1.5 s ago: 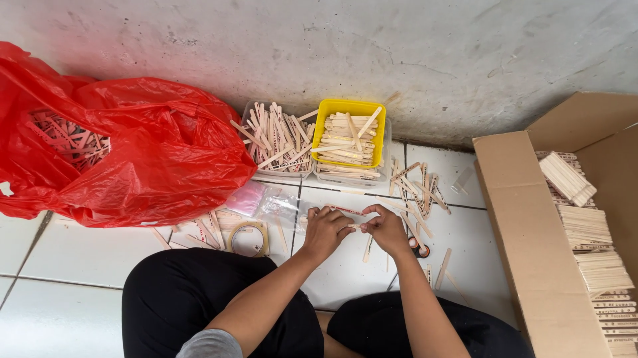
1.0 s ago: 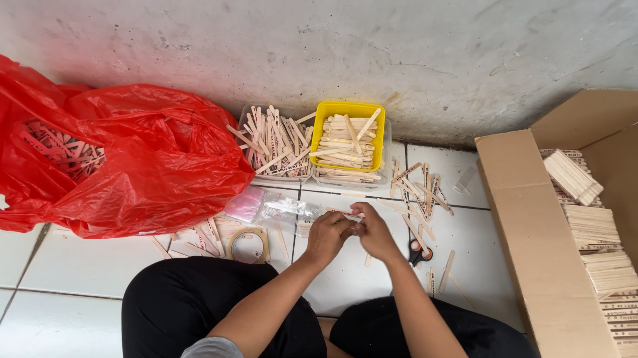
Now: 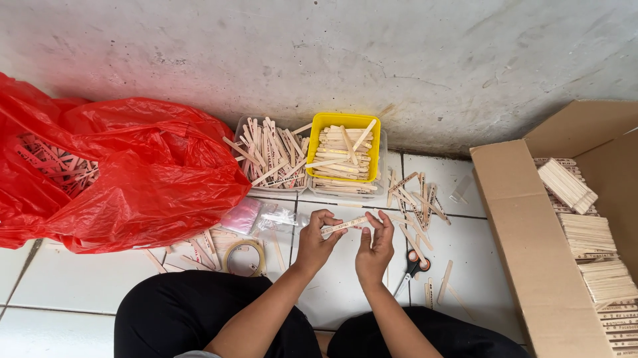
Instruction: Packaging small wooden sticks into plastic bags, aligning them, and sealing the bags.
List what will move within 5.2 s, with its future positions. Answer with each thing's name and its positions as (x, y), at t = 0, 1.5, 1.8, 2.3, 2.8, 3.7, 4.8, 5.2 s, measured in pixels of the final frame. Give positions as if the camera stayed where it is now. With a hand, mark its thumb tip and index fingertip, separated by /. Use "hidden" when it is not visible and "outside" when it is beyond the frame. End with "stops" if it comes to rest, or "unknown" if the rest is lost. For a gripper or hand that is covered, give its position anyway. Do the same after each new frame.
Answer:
clear plastic bag of wooden sticks: (345, 226) (352, 238) (353, 240) (349, 240) (345, 249) (311, 223) (301, 218) (299, 218)
single wooden stick: (369, 266) (369, 266) (369, 266) (369, 266) (369, 266) (370, 241) (325, 247) (323, 247)
left hand: (344, 229)/(331, 217) (342, 223)/(342, 226) (347, 226)/(346, 222) (346, 226)/(346, 221) (347, 228)/(346, 226) (295, 210)/(295, 216) (312, 216)/(297, 216) (312, 216)/(297, 213)
right hand: (366, 229)/(380, 212) (351, 235)/(357, 220) (352, 237)/(356, 226) (362, 230)/(358, 224) (362, 232)/(361, 226) (372, 247)/(374, 247) (333, 254)/(330, 254) (331, 253)/(330, 253)

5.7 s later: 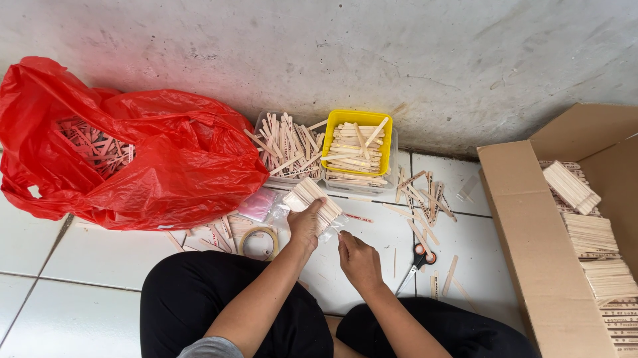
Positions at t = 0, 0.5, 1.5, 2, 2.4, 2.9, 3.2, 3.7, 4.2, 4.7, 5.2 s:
clear plastic bag of wooden sticks: (313, 205) (315, 205) (311, 199) (313, 199) (318, 197) (317, 201) (321, 198) (323, 197) (335, 209) (342, 215) (343, 211)
single wooden stick: (336, 230) (337, 229) (334, 226) (334, 226) (335, 227) (337, 225) (343, 221) (347, 218) (368, 218) (366, 221) (371, 217)
left hand: (326, 204)/(311, 200) (329, 205)/(313, 200) (332, 209)/(321, 210) (335, 208)/(323, 206) (342, 213)/(328, 203) (339, 209)/(329, 213) (347, 217)/(336, 211) (338, 210)/(329, 202) (336, 214)/(323, 197) (349, 221)/(332, 205) (349, 217)/(332, 199)
right hand: (343, 237)/(341, 236) (343, 237)/(340, 236) (343, 233)/(340, 231) (344, 234)/(341, 231) (344, 236)/(342, 233) (346, 235)/(344, 231) (350, 231)/(347, 227) (354, 227)/(351, 223) (380, 218)/(373, 219) (375, 219)/(368, 224) (376, 214)/(372, 217)

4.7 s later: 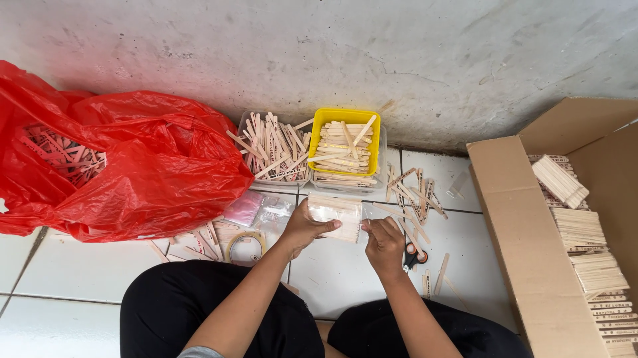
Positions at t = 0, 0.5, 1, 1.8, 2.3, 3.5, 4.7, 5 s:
clear plastic bag of wooden sticks: (335, 217) (335, 213) (343, 216) (348, 217) (351, 218) (357, 219) (353, 235) (352, 232)
single wooden stick: (359, 224) (364, 220) (380, 217) (388, 213) (380, 217) hidden hidden hidden
left hand: (341, 224)/(325, 206) (341, 219)/(324, 200) (354, 223)/(333, 206) (357, 226)/(338, 214) (361, 227)/(341, 213) (348, 227)/(340, 211) (349, 227)/(354, 223) (351, 231)/(349, 223)
right hand: (368, 220)/(361, 226) (369, 216)/(365, 219) (353, 218)/(358, 215) (403, 209)/(398, 213) (386, 214)/(383, 219) (377, 215)/(379, 215) (359, 223)/(360, 217) (359, 224)/(354, 218)

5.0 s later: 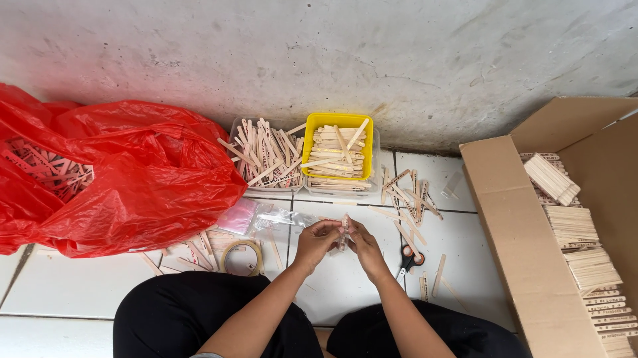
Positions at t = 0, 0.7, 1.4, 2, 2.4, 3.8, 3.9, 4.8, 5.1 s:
clear plastic bag of wooden sticks: (344, 233) (342, 235) (340, 235) (336, 253) (335, 257) (366, 244) stops
roll of clear tape: (240, 259) (240, 259) (240, 259) (240, 259) (240, 259) (320, 229) (324, 227) (327, 211) (331, 218)
left hand: (343, 231)/(341, 224) (344, 232)/(341, 222) (339, 232)/(339, 224) (335, 230)/(337, 228) (333, 226)/(334, 225) (329, 252)/(321, 216) (331, 246)/(323, 215) (333, 231)/(329, 205) (342, 234)/(327, 202)
right hand: (351, 225)/(346, 219) (348, 226)/(343, 231) (346, 232)/(343, 230) (341, 243)/(342, 240) (344, 251)/(342, 243) (334, 231)/(324, 231) (336, 228)/(327, 231) (343, 218)/(337, 215) (361, 213)/(356, 217)

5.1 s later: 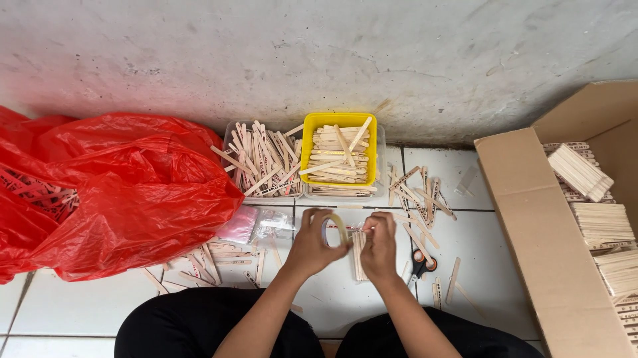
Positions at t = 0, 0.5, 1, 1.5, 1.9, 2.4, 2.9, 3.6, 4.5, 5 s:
clear plastic bag of wooden sticks: (360, 256) (360, 256) (360, 256) (360, 256) (360, 256) (360, 256) (360, 256) (360, 256) (364, 240) (366, 250)
roll of clear tape: (335, 233) (343, 275) (345, 276) (342, 277) (348, 277) (348, 286) (356, 297) (273, 276) stops
black and orange scissors: (419, 267) (419, 267) (422, 277) (417, 276) (431, 265) (404, 271) (395, 277) (423, 247) (436, 270) (436, 270)
left hand: (348, 248)/(332, 213) (355, 272)/(353, 236) (354, 270)/(355, 234) (351, 267)/(349, 231) (355, 268)/(353, 232) (359, 283)/(359, 242) (368, 297)/(372, 252) (351, 253)/(338, 221) (349, 239)/(348, 228) (346, 244)/(351, 238)
right hand: (368, 225)/(363, 230) (355, 229)/(355, 231) (438, 268)/(424, 264) (435, 272)/(430, 267) (429, 280)/(434, 279) (417, 297)/(402, 268) (409, 302)/(393, 274) (429, 255)/(431, 251) (374, 234)/(375, 223) (378, 239)/(375, 238)

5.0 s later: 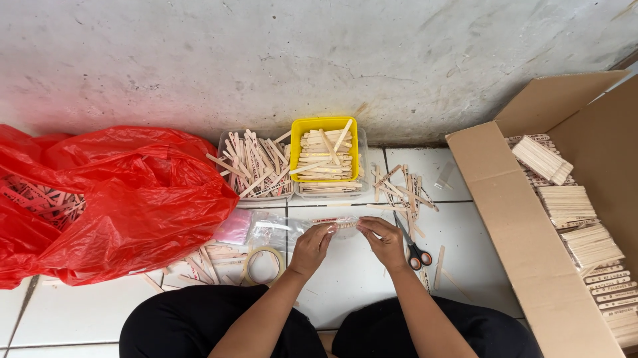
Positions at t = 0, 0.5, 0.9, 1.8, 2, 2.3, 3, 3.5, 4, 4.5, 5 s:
left hand: (331, 232)/(335, 225) (332, 232)/(336, 223) (330, 233)/(331, 222) (335, 234)/(323, 219) (334, 233)/(328, 218) (336, 230)/(335, 217) (337, 232)/(344, 229) (339, 237)/(347, 233) (345, 235)/(339, 212) (346, 233)/(338, 219) (347, 234)/(346, 217)
right hand: (360, 225)/(357, 224) (360, 229)/(357, 228) (360, 232)/(357, 232) (358, 232)/(358, 227) (355, 231)/(355, 219) (360, 228)/(357, 223) (368, 228)/(359, 231) (354, 235)/(352, 221) (350, 233)/(347, 228) (351, 233)/(348, 228) (346, 225)/(343, 229)

